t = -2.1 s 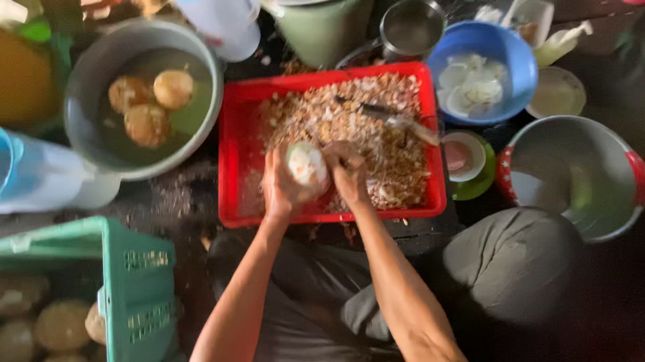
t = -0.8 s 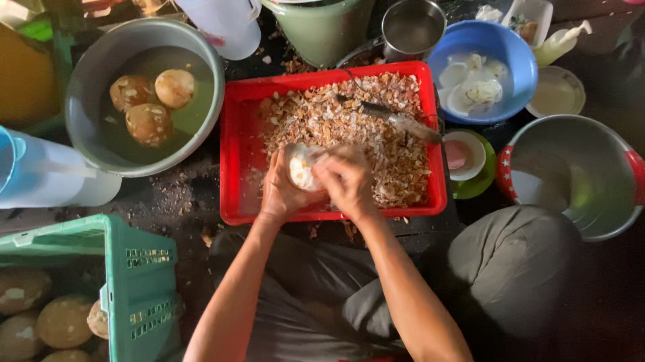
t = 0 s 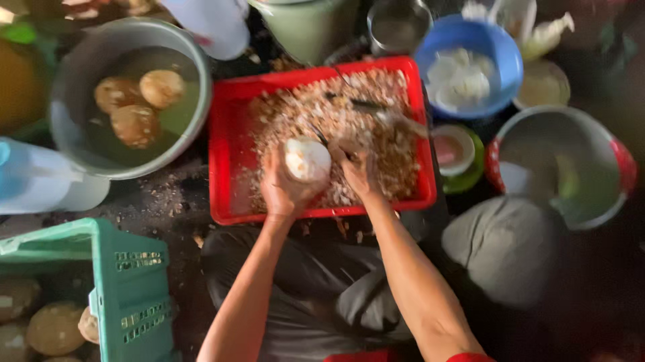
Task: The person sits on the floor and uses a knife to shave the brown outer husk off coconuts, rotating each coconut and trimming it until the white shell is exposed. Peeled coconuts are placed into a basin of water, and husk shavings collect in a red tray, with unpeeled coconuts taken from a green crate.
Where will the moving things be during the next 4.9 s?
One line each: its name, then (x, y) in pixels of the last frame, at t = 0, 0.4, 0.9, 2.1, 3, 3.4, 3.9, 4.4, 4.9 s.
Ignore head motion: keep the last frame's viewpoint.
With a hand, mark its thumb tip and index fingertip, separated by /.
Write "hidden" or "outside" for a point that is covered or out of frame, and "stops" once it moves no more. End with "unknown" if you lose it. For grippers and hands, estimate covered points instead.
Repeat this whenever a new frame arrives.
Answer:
white peeled coconut: (306, 162) (300, 164) (299, 165) (294, 164) (288, 159) (299, 168) (294, 159) (295, 160) (296, 167)
small dark peeling blade: (324, 142) (316, 140) (307, 138) (305, 134) (287, 130) (333, 121) (322, 155) (312, 141) (303, 135)
left hand: (325, 177)/(280, 140) (315, 174)/(282, 130) (315, 177)/(282, 134) (311, 175)/(284, 141) (311, 167)/(276, 133) (314, 177)/(281, 124) (313, 174)/(281, 139) (314, 175)/(274, 128) (313, 177)/(279, 138)
right hand: (327, 151)/(325, 146) (326, 147)/(322, 146) (316, 146)/(312, 146) (312, 149)/(310, 152) (301, 142)/(298, 140) (329, 136)/(326, 130) (306, 143)/(304, 141) (314, 149)/(312, 157) (317, 174)/(312, 149)

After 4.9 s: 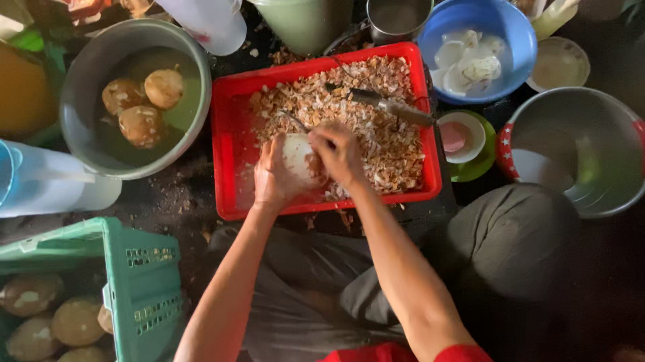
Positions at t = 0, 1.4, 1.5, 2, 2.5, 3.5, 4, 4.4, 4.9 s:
small dark peeling blade: (304, 129) (319, 139) (318, 132) (297, 127) (302, 127) (312, 129) (328, 135) (326, 135) (323, 134)
left hand: (317, 170)/(282, 132) (323, 170)/(279, 133) (319, 161)/(280, 129) (319, 171)/(285, 134) (328, 178)/(281, 126) (325, 168)/(294, 132) (325, 169)/(286, 135) (328, 175)/(287, 131) (328, 167)/(287, 131)
right hand: (319, 167)/(314, 142) (322, 148)/(322, 147) (323, 143)/(320, 144) (309, 139)/(312, 135) (329, 142)/(326, 139) (320, 142)/(315, 141) (333, 149)/(330, 145) (333, 139)/(329, 133) (324, 149)/(325, 149)

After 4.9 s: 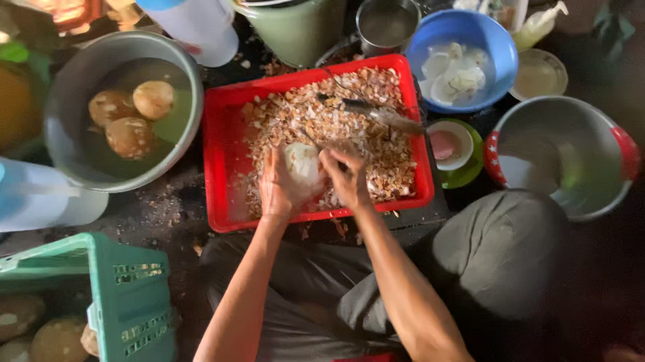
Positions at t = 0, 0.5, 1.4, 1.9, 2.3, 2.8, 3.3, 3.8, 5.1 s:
small dark peeling blade: (315, 144) (311, 142) (313, 140) (335, 137) (304, 137) (313, 139) hidden hidden (308, 148)
left hand: (321, 176)/(280, 141) (319, 176)/(281, 141) (319, 185)/(285, 141) (315, 185)/(286, 146) (318, 177)/(290, 145) (317, 179)/(288, 146) (316, 171)/(294, 148) (321, 179)/(284, 143) (328, 170)/(282, 144)
right hand: (317, 158)/(318, 158) (316, 161)/(314, 159) (317, 156)/(315, 154) (337, 148)/(330, 144) (309, 155)/(306, 152) (320, 150)/(316, 150) (317, 155)/(315, 152) (314, 151)/(313, 157) (321, 156)/(319, 154)

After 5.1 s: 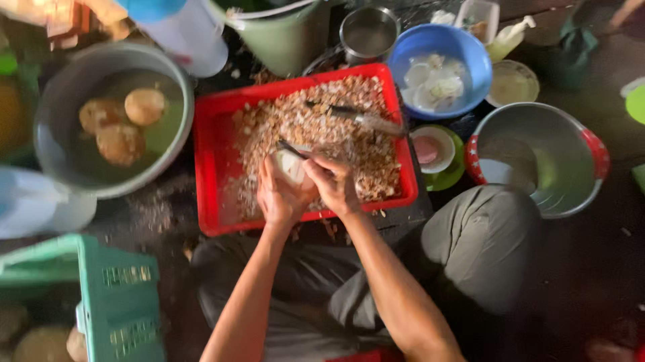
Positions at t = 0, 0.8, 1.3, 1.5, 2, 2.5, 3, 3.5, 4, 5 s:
small dark peeling blade: (297, 153) (270, 161) (278, 166) (299, 143) (315, 143) (329, 142) (299, 149) (300, 157) (330, 141) (294, 147)
left hand: (317, 175)/(271, 150) (308, 186)/(273, 161) (309, 178)/(281, 142) (312, 185)/(280, 147) (314, 187)/(287, 148) (309, 201)/(277, 145) (312, 189)/(284, 144) (313, 181)/(279, 138) (308, 183)/(286, 141) (307, 179)/(279, 145)
right hand: (309, 160)/(308, 158) (300, 157)/(300, 158) (308, 164)/(309, 160) (304, 154)/(301, 152) (308, 156)/(304, 148) (334, 152)/(330, 147) (306, 153)/(307, 150) (319, 158)/(314, 162) (338, 150)/(333, 149) (304, 155)/(302, 151)

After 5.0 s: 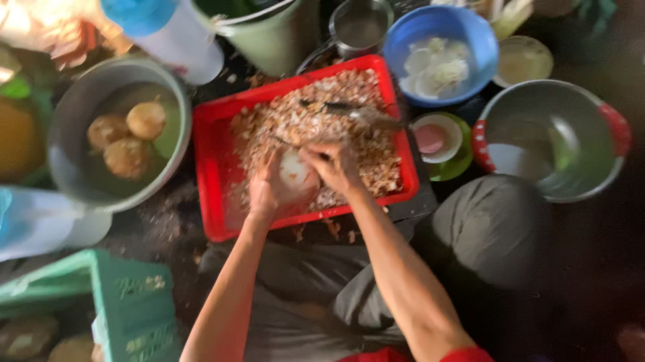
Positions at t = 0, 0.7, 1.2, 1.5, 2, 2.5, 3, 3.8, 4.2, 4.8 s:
small dark peeling blade: (295, 147) (313, 142) (325, 139) (321, 160) (321, 146) (318, 148) (297, 143) (308, 150) (314, 154) (325, 156)
left hand: (311, 177)/(281, 145) (309, 176)/(279, 151) (315, 196)/(283, 148) (312, 193)/(285, 151) (314, 194)/(292, 153) (315, 187)/(291, 148) (311, 189)/(294, 151) (312, 180)/(296, 160) (310, 182)/(286, 148) (315, 184)/(290, 151)
right hand: (305, 154)/(304, 150) (318, 159)/(318, 158) (328, 153)/(323, 149) (310, 161)/(309, 155) (325, 158)/(321, 151) (328, 157)/(320, 156) (303, 156)/(305, 162) (317, 158)/(314, 164) (318, 167)/(315, 164) (340, 169)/(334, 154)

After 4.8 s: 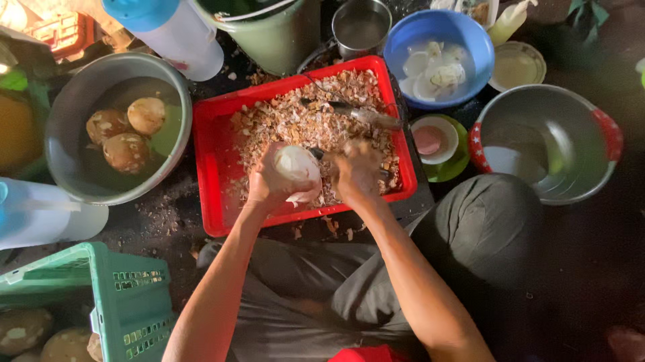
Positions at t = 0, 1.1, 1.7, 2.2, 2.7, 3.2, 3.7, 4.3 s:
white peeled coconut: (297, 172) (294, 175) (276, 172) (176, 168) (106, 204) (77, 208) (83, 218) (58, 216)
large knife with wooden handle: (356, 113) (356, 113) (355, 84) (183, 165) (52, 225) (30, 223) (47, 242) (4, 242)
left hand: (314, 184)/(289, 151) (308, 185)/(282, 160) (235, 188)/(254, 162) (119, 184)/(139, 153) (44, 223)/(70, 197) (7, 234)/(38, 195) (22, 229)/(47, 207) outside/(29, 199)
right hand: (338, 170)/(332, 155) (336, 148)/(338, 146) (377, 119)/(383, 112) (249, 197)/(252, 188) (148, 223)/(144, 211) (129, 220)/(138, 207) (139, 235)/(156, 229) (109, 232)/(104, 217)

